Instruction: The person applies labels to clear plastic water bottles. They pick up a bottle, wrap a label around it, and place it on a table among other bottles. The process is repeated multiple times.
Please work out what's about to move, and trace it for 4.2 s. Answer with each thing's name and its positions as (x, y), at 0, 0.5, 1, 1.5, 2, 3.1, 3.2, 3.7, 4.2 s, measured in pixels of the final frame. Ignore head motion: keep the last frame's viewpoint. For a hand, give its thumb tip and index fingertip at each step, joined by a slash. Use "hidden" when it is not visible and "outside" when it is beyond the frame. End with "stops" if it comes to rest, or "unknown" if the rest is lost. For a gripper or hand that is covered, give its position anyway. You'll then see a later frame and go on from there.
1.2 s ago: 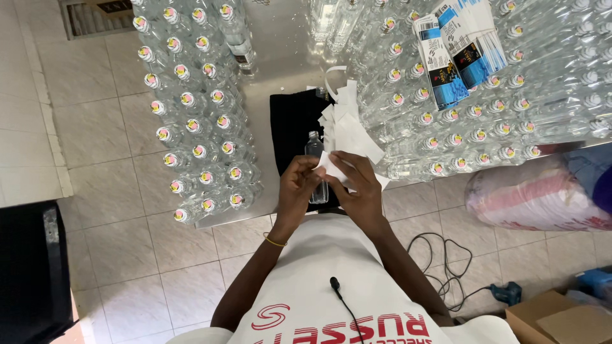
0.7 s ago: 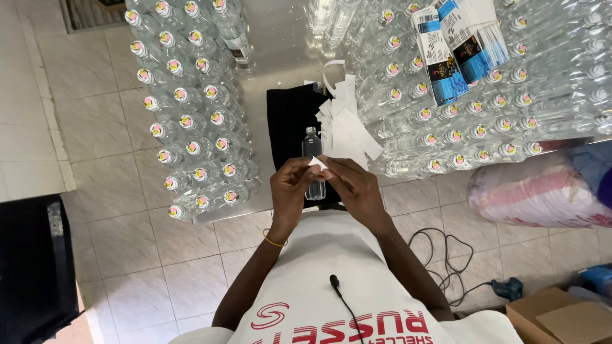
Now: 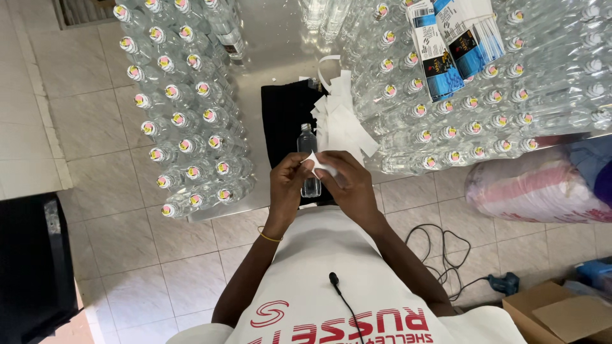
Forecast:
label strip with white backing: (316, 164) (314, 176) (271, 153) (304, 171) (313, 171) (308, 169) (309, 168) (314, 156) (300, 159)
left hand: (309, 160)/(314, 157) (305, 159)/(303, 153) (264, 183)/(254, 179) (302, 177)/(289, 163) (305, 174)/(305, 168) (302, 170)/(304, 161) (303, 167)/(304, 158) (296, 159)/(299, 151) (298, 164)/(294, 157)
right hand: (318, 172)/(320, 153) (313, 163)/(315, 142) (296, 150)/(307, 126) (305, 183)/(298, 164) (313, 182)/(310, 163) (310, 174)/(307, 156) (312, 172)/(308, 155) (311, 160)/(313, 136) (307, 170)/(301, 147)

